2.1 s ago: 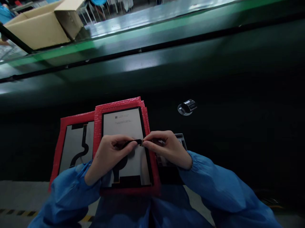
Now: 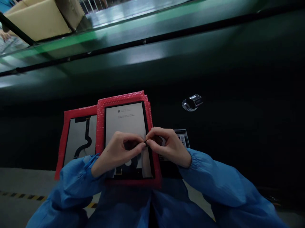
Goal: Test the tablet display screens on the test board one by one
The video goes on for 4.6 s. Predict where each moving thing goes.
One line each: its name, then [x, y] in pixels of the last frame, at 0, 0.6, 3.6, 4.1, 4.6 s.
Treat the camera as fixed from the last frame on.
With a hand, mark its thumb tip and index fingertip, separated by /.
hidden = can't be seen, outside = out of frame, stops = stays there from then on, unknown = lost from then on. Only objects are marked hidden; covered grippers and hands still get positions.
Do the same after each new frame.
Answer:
tablet display screen with black flex cable: [128, 139] [126, 141] [120, 143] [122, 145] [124, 146]
orange test board ribbon cable: [147, 142] [151, 131] stops
left hand: [146, 142]/[147, 148] [102, 159]/[103, 170] [97, 140]/[106, 155] unknown
right hand: [146, 141]/[146, 144] [133, 176]/[133, 151] [174, 134]/[171, 132] [174, 135]/[170, 133] [168, 147]/[157, 140]

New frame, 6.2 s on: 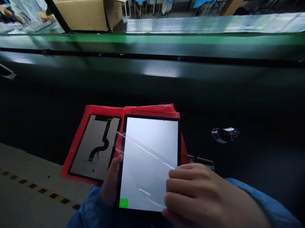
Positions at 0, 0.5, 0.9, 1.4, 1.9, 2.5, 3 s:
tablet display screen with black flex cable: [149, 165] [149, 165] [151, 166] [153, 168] [154, 169] [152, 169] [150, 170]
right hand: [161, 205]/[177, 213] [161, 205]/[178, 211] [167, 204]/[181, 204] [169, 148]/[162, 110] [198, 122]/[164, 112] [191, 124]/[166, 115] [180, 133]/[165, 117]

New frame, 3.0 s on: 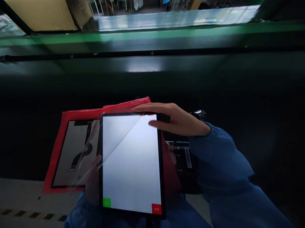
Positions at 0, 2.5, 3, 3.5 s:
tablet display screen with black flex cable: [132, 162] [136, 169] [139, 170] hidden
right hand: [149, 122]/[132, 110] [143, 102]/[128, 112] [142, 102]/[128, 114] [171, 85]/[156, 97]

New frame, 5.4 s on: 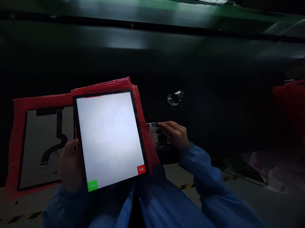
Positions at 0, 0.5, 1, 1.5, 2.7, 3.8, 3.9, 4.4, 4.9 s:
tablet display screen with black flex cable: hidden hidden [75, 129] [94, 139] [113, 139] [112, 138] [112, 139] [43, 146] [43, 138]
red bubble wrap sleeve: [113, 132] [113, 132] [113, 132] [113, 132] [113, 132] [114, 138] [114, 138] [45, 146] [43, 138]
orange test board ribbon cable: hidden hidden hidden hidden [143, 126] [156, 130] stops
right hand: [161, 127]/[156, 124] [162, 126]/[157, 125] [167, 171]/[144, 164] [131, 105]/[115, 103] [143, 131]/[143, 133] [176, 89]/[177, 85] [176, 89]/[178, 85] [174, 100]/[174, 95] [153, 126]/[150, 120]

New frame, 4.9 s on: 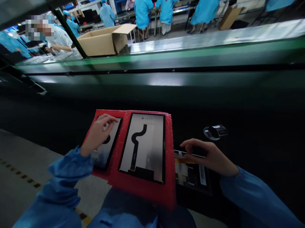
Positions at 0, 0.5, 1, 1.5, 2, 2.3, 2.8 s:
orange test board ribbon cable: [186, 160] [181, 161] [185, 162] [170, 154] stops
left hand: [113, 122]/[116, 122] [147, 122]/[145, 132] [130, 126]/[124, 137] [156, 142]/[155, 145] [163, 148]/[163, 150] stops
right hand: [183, 153]/[180, 147] [183, 164]/[175, 152] [189, 166]/[179, 153] [169, 156]/[167, 157] [169, 151]/[167, 153] stops

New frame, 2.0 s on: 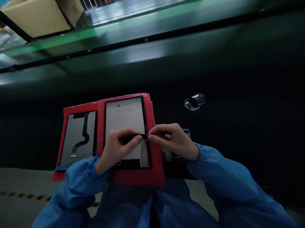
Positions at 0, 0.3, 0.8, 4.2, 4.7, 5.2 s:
tablet display screen with black flex cable: [127, 132] [126, 131] [126, 132] hidden [114, 159] [129, 150]
right hand: [146, 138]/[147, 138] [147, 137]/[148, 138] [146, 138]/[147, 139] [176, 135]/[171, 132] [144, 112]/[151, 110] [146, 92]/[144, 93]

